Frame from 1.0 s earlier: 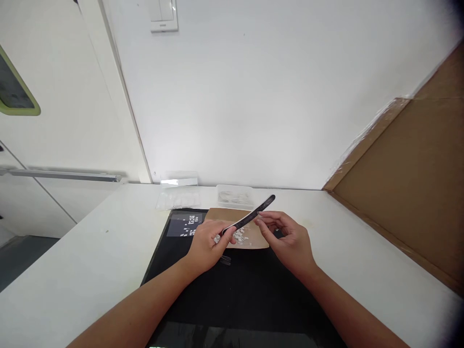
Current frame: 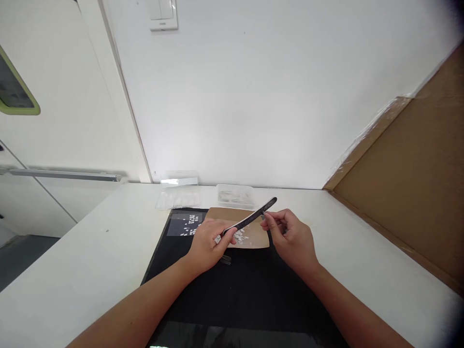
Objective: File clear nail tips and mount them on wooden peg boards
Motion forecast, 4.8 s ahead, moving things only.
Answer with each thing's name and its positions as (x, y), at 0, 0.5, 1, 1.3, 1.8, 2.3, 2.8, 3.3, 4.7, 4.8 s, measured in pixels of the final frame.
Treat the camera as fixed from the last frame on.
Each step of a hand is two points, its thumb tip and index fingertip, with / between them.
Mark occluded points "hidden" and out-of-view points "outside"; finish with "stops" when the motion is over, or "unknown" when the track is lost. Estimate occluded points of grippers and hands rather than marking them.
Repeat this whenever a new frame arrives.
clear nail tip: (263, 215) (264, 213) (256, 219) (265, 213) (267, 212) (252, 223) (247, 226) (258, 219) (245, 229) (247, 228)
right hand: (265, 214)/(267, 218) (266, 214)/(268, 216) (258, 222)/(258, 224) (267, 214)/(268, 216) (268, 212)/(270, 215) (255, 225)/(256, 227) (251, 228)/(252, 230) (259, 221)/(260, 224) (248, 232)/(248, 234) (249, 231)/(249, 232)

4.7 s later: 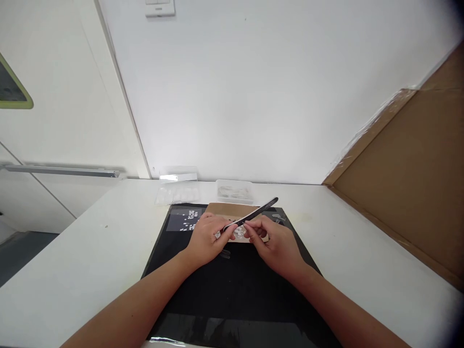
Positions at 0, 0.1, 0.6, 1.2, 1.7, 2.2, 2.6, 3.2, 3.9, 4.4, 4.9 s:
clear nail tip: (244, 223) (246, 223) (251, 218) (263, 208) (270, 205) (269, 207) (252, 218) (265, 209) (263, 209) (279, 198) (268, 206)
right hand: (247, 226)/(247, 228) (248, 226)/(248, 227) (254, 220)/(255, 222) (264, 211)/(266, 213) (271, 206)/(274, 209) (269, 208)/(272, 210) (254, 219)/(257, 221) (265, 211)/(268, 214) (265, 211)/(264, 212) (279, 201)/(281, 203) (269, 207)/(272, 209)

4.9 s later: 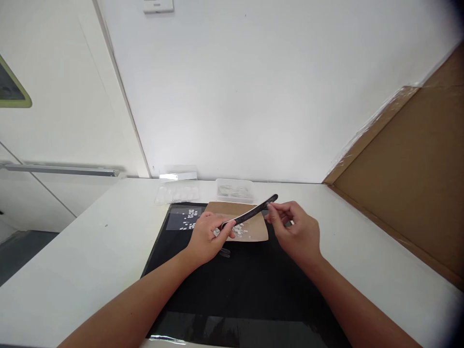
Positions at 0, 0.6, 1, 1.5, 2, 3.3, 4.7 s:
clear nail tip: (268, 205) (262, 209) (244, 222) (265, 207) (280, 200) (284, 201) (286, 199)
right hand: (270, 206)/(272, 208) (264, 210)/(265, 212) (249, 224)/(248, 226) (264, 207)/(267, 211) (280, 200)/(282, 204) (284, 203)/(287, 204) (285, 201)/(289, 201)

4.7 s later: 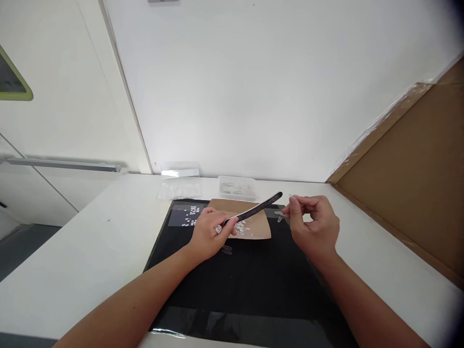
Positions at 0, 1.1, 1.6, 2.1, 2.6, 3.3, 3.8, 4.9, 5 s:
clear nail tip: (291, 197) (262, 213) (252, 221) (268, 207) (269, 206) (253, 218) (272, 203) (262, 211) (256, 215)
right hand: (289, 199)/(293, 200) (264, 216)/(263, 215) (255, 223)/(255, 228) (270, 207)/(271, 208) (270, 208)/(272, 208) (256, 222)/(255, 222) (272, 205)/(275, 206) (262, 212)/(263, 215) (257, 218)/(257, 219)

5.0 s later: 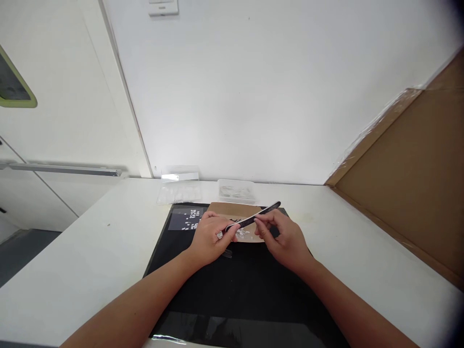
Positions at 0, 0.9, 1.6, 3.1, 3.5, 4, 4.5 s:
clear nail tip: (255, 218) (254, 220) (253, 223) (267, 210) stops
left hand: (237, 225)/(235, 239) (237, 225)/(236, 239) (239, 224)/(236, 238) (238, 223)/(237, 238) (236, 220)/(236, 235) (232, 217)/(234, 234) (236, 221)/(239, 235)
right hand: (257, 221)/(257, 222) (257, 222)/(257, 224) (256, 224)/(256, 226) (269, 212)/(269, 214) stops

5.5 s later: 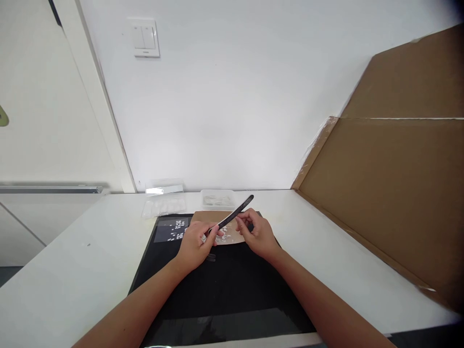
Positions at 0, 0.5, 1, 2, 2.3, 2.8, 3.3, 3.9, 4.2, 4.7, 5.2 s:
black curved nail file: (231, 217) (227, 212) (232, 219) (259, 203) (271, 203) (260, 207) (244, 213) (251, 208) (235, 227) (236, 229) (238, 218)
left hand: (219, 226)/(223, 233) (213, 221)/(212, 238) (212, 221)/(211, 241) (175, 213)/(155, 195) (181, 209)/(161, 200) (185, 212)/(166, 205) (188, 214)/(170, 205) (180, 206)/(166, 195) (213, 234)/(215, 213) (228, 240)/(230, 223) (219, 230)/(231, 220)
right hand: (237, 218)/(239, 220) (237, 218)/(241, 202) (238, 221)/(232, 212) (268, 205)/(263, 199) (278, 206)/(274, 202) (267, 209)/(263, 206) (253, 215)/(246, 209) (256, 210)/(252, 206) (241, 226)/(233, 221) (242, 229)/(232, 224) (241, 223)/(237, 213)

